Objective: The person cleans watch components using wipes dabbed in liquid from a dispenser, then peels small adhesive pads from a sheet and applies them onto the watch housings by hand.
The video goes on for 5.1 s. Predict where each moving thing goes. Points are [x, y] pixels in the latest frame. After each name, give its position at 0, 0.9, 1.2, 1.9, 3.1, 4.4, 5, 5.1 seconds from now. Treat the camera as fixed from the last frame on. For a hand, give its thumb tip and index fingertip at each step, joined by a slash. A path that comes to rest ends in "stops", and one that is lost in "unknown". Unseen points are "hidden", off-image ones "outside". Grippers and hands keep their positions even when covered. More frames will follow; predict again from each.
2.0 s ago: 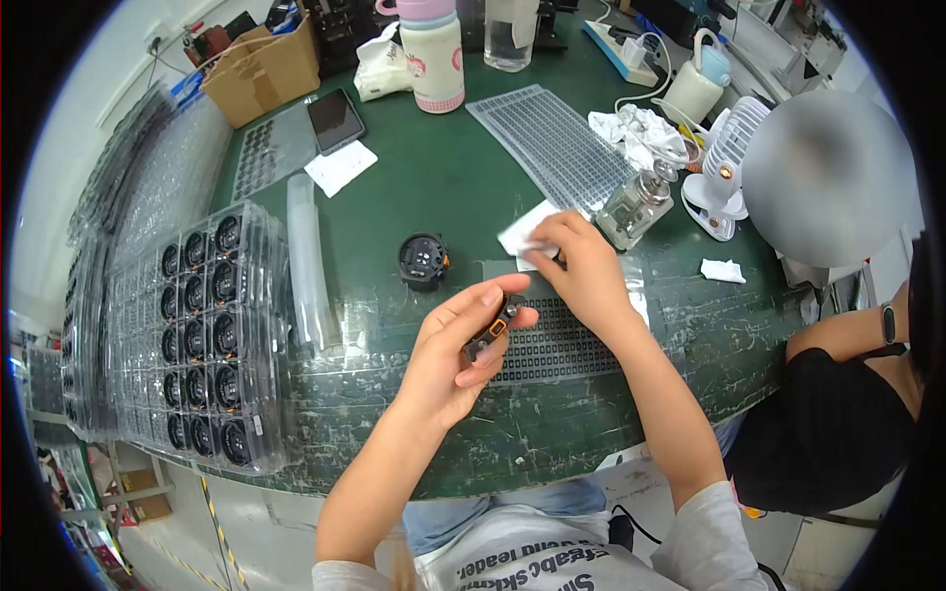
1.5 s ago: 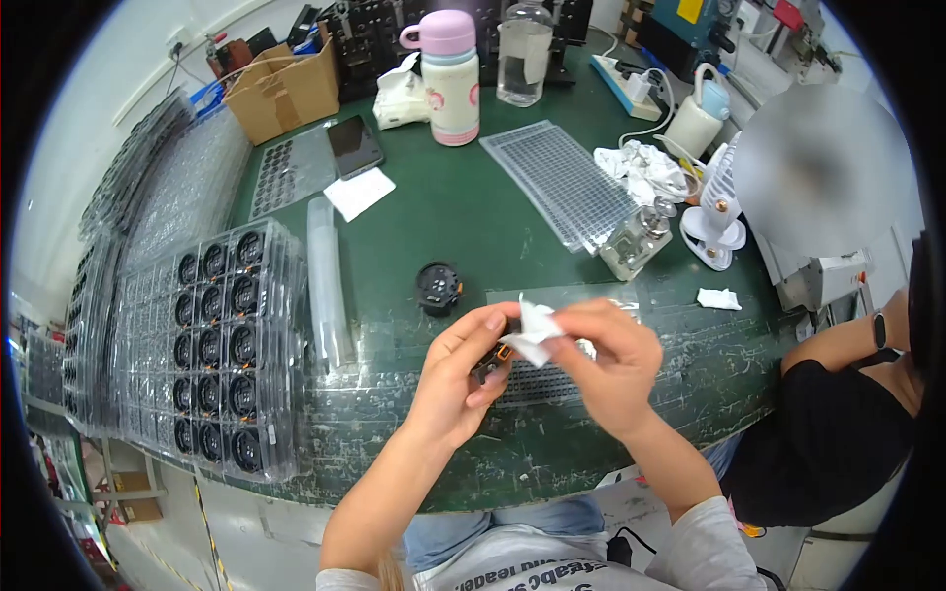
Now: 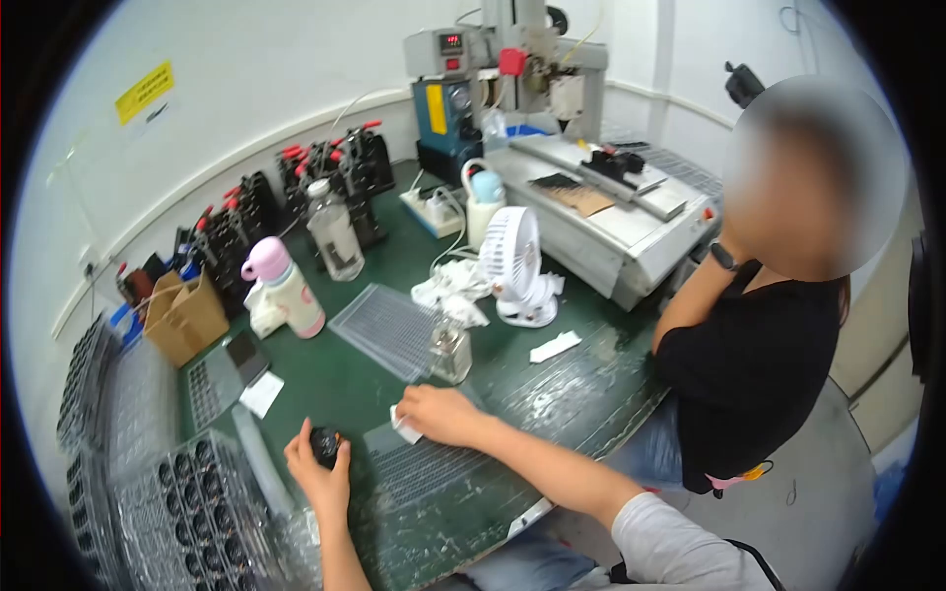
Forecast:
black watch housing with orange button: [325, 446] [404, 465] [408, 463] [404, 466] hidden hidden hidden hidden
left hand: [343, 448]/[305, 422] [419, 468]/[411, 451] stops

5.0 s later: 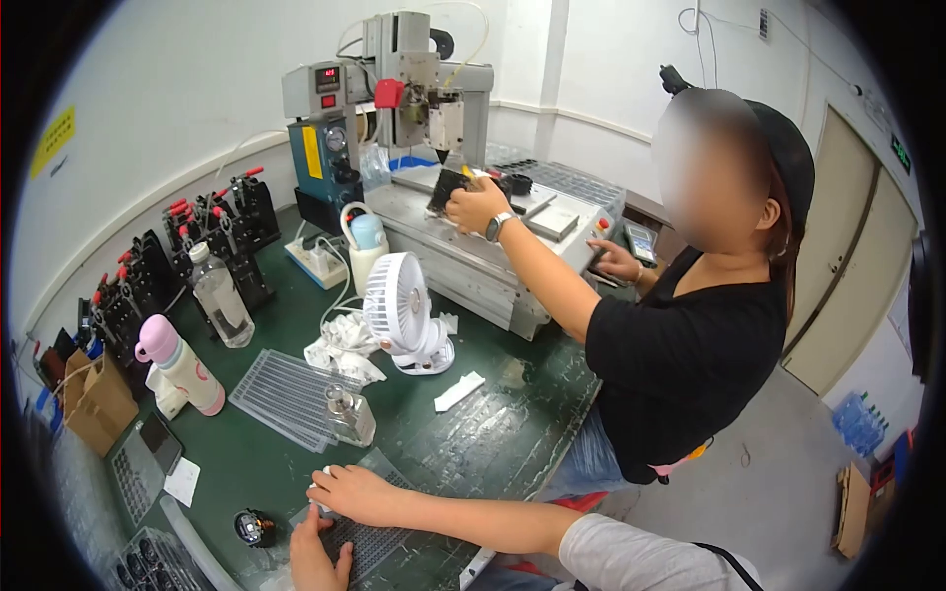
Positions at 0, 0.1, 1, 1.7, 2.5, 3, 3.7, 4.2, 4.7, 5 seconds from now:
white cleaning wipe: [319, 489] [319, 499] [310, 481] [303, 486] [300, 494] [317, 491] [297, 485] [311, 496] [296, 495] [286, 494]
left hand: [343, 547]/[312, 507] [344, 548]/[322, 518] [348, 550]/[337, 530] stops
right hand: [336, 504]/[318, 491] [329, 503]/[310, 490] [336, 507]/[315, 490] [324, 492]/[297, 470] [322, 496]/[297, 479] [331, 489]/[323, 479] stops

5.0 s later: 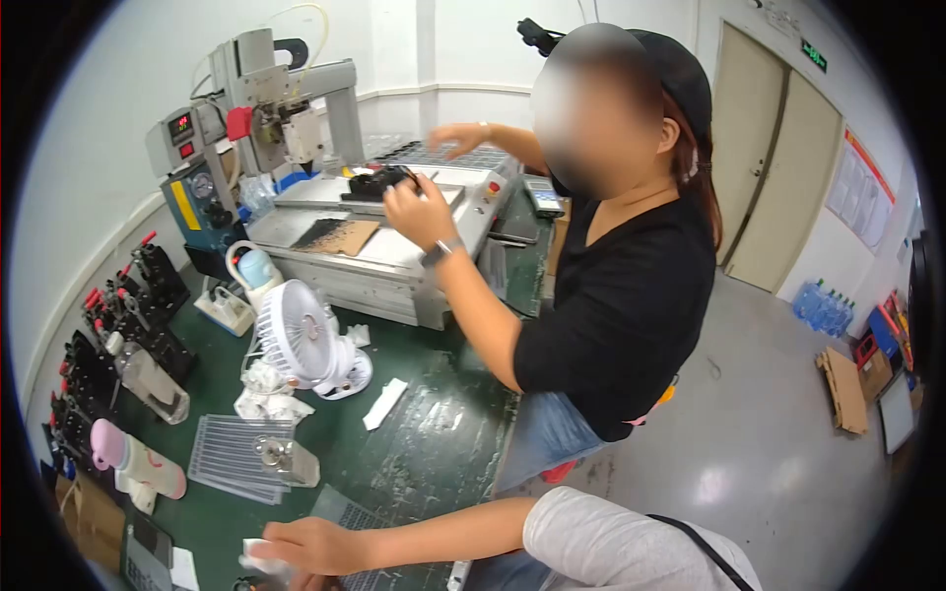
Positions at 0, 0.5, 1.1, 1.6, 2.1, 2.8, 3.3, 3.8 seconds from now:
white cleaning wipe: [260, 556] [283, 520] stops
black watch housing with orange button: hidden outside [248, 590] stops
black watch housing with orange button: hidden [407, 427] [411, 426] [313, 517] outside outside stops
left hand: [331, 590]/[318, 572] outside/[313, 584] [412, 430]/[379, 424] [301, 514]/[283, 503] outside outside/[275, 586] stops
right hand: [291, 557]/[265, 547] [299, 562]/[275, 549] [312, 560]/[297, 558] outside/[293, 590] outside outside/[281, 590] stops

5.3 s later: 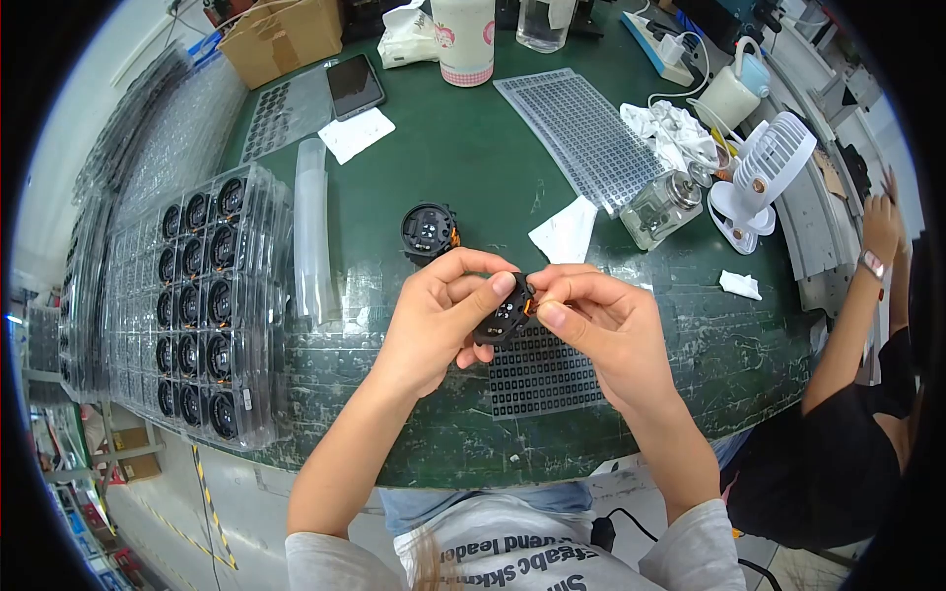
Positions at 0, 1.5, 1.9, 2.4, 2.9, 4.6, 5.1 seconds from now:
black watch housing with orange button: [503, 309] [525, 280] [520, 282] [519, 281] [502, 315] [427, 222] [427, 222]
black watch housing with orange button: hidden [739, 321] [739, 321] [739, 321] [739, 321] [736, 330] [708, 339]
left hand: [503, 273]/[507, 274] [494, 272]/[498, 277] [493, 272]/[496, 274] [501, 273]/[505, 271] [505, 283]/[515, 278] [523, 292]/[518, 267] [561, 349]/[561, 324]
right hand: [549, 313]/[543, 302] [551, 292]/[549, 283] [546, 294]/[556, 289] [543, 299]/[553, 283] [537, 363]/[566, 312] [733, 332]/[743, 321] [704, 368]/[710, 357]

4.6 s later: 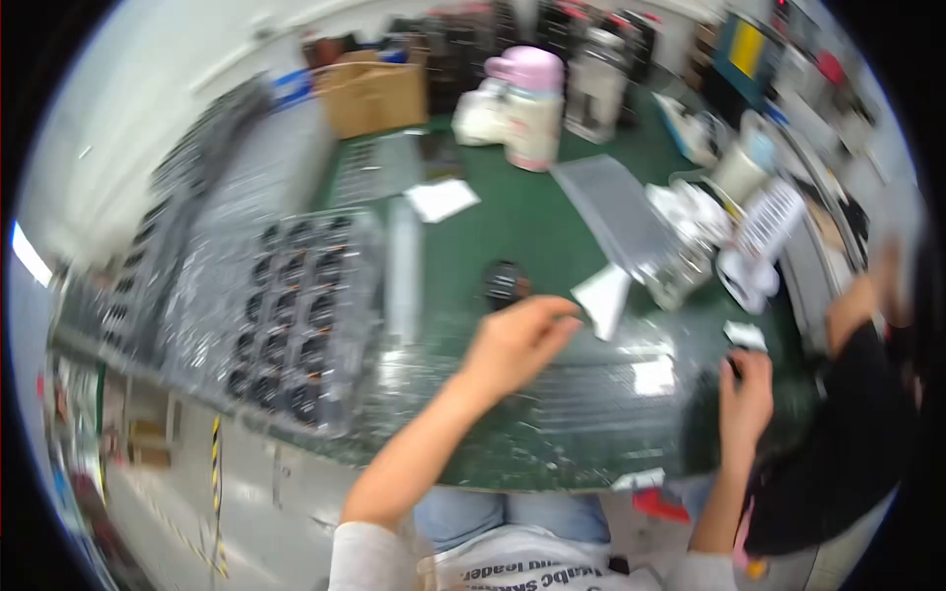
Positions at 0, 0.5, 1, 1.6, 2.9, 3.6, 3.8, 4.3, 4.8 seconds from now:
black watch housing with orange button: [735, 366] [705, 366] [538, 283] [550, 302] [547, 300] [546, 305] [560, 326] [561, 345] [560, 346]
left hand: [570, 326]/[568, 308] [594, 367]/[595, 350] [523, 288]/[517, 284] [540, 295]/[540, 287] [539, 293]/[539, 286] [530, 290]/[536, 278] [554, 303]/[563, 292] [565, 318]/[572, 316] [569, 319]/[574, 315]
right hand: [731, 367]/[739, 358] [701, 386]/[706, 378] [566, 365]/[563, 353] [546, 376]/[547, 358] [544, 376]/[549, 370] [599, 340]/[598, 341] [596, 343]/[593, 335] [593, 343]/[590, 338] [587, 350]/[586, 345]

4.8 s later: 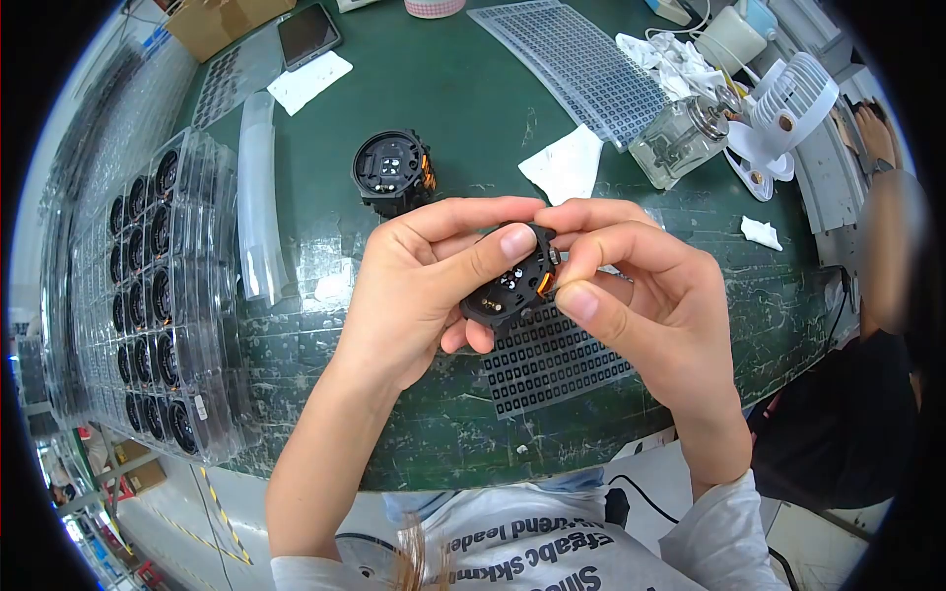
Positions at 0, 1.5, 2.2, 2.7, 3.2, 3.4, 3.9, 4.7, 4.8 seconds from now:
white cleaning wipe: [565, 165] [565, 165] [565, 165] [564, 173] [755, 131] [740, 134] [742, 139] [738, 146] [737, 145]
black watch housing with orange button: [510, 276] [505, 271] [505, 278] [497, 255] [482, 247] [489, 249] [484, 246] [474, 241] hidden
left hand: [522, 224]/[530, 213] [517, 223]/[524, 209] [521, 232]/[531, 202] [507, 199]/[519, 182] [488, 195]/[499, 185] [495, 202]/[506, 192] unknown
right hand: [570, 294]/[565, 280] [553, 292]/[566, 272] [554, 324]/[615, 296] [593, 178]/[606, 139] [789, 138]/[783, 105] [768, 144]/[759, 99] [774, 143]/[758, 113] [775, 149]/[752, 119] [774, 149]/[750, 120]

